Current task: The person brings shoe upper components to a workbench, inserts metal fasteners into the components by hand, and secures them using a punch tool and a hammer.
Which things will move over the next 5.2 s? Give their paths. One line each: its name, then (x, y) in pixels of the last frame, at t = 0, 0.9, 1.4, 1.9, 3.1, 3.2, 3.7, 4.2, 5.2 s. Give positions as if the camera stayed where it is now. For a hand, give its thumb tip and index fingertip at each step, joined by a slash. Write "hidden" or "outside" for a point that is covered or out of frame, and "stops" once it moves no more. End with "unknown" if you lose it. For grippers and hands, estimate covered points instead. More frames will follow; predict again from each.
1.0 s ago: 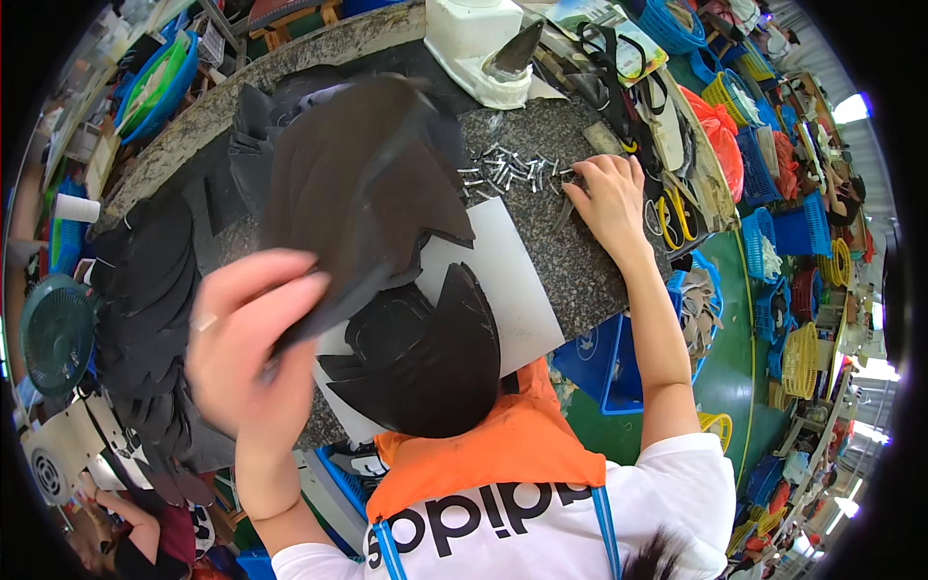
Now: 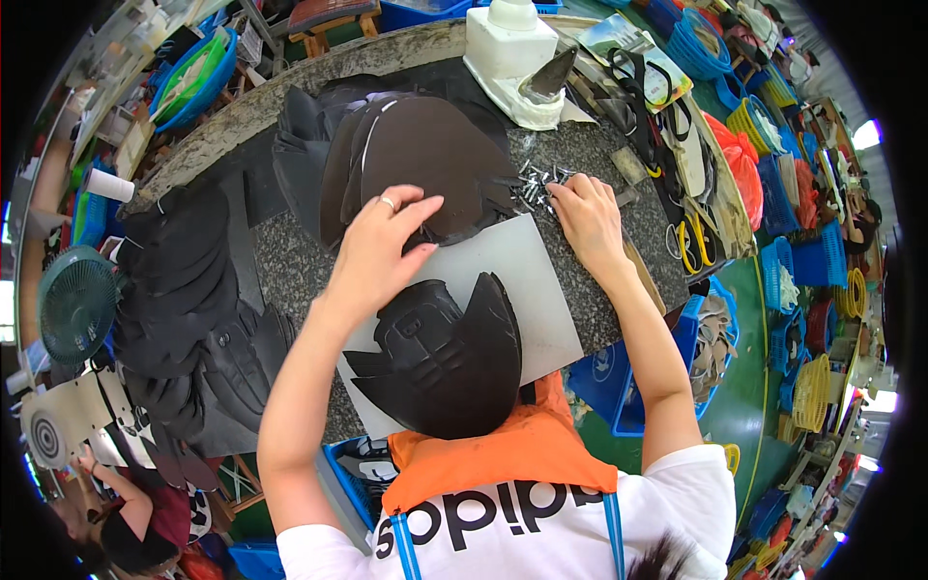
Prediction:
black shoe upper with brown backing: (448, 370) (448, 370) (448, 370) (448, 370) (443, 372) (443, 371) (457, 371) (358, 180) (413, 180)
metal punch tool: hidden (450, 259) (430, 302) (446, 334) (369, 364) (367, 369) (386, 342) (261, 195) (454, 352)
small metal fastener: hidden (481, 240) (477, 275) (472, 317) (456, 355) (454, 351) (454, 346) hidden hidden
left hand: (424, 248)/(438, 202) (475, 255)/(477, 235) (451, 282)/(459, 272) (467, 330)/(469, 290) (410, 354)/(417, 325) (411, 358)/(425, 338) (426, 342)/(438, 338) (307, 188)/(313, 167) (480, 347)/(472, 339)
right hand: (554, 201)/(553, 189) (491, 246)/(488, 248) (503, 249)/(501, 246) (473, 305)/(470, 310) (457, 358)/(463, 348) (457, 355)/(466, 348) (463, 346)/(501, 323) (552, 195)/(552, 182) (487, 332)/(477, 312)

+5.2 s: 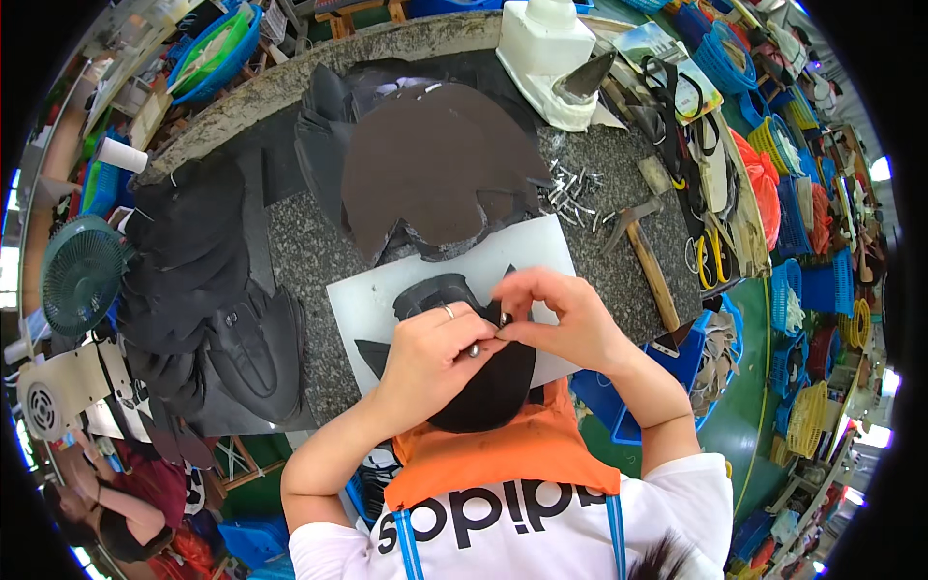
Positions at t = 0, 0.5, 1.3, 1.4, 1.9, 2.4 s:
black shoe upper with brown backing: (480, 384) (480, 384) (452, 371) (451, 373) (458, 377) (476, 372)
metal punch tool: (471, 349) (461, 406) (413, 331) (413, 334) (398, 360) (401, 374)
small metal fastener: (500, 328) (493, 377) (477, 349) (477, 344) (483, 363) (483, 371)
left hand: (498, 346)/(491, 338) (486, 384)/(492, 352) (435, 337)/(412, 310) (434, 339)/(416, 323) (441, 353)/(457, 335) (444, 373)/(458, 355)
right hand: (506, 332)/(498, 311) (493, 373)/(501, 373) (480, 358)/(482, 351) (480, 354)/(483, 347) (482, 377)/(484, 363) (486, 379)/(488, 370)

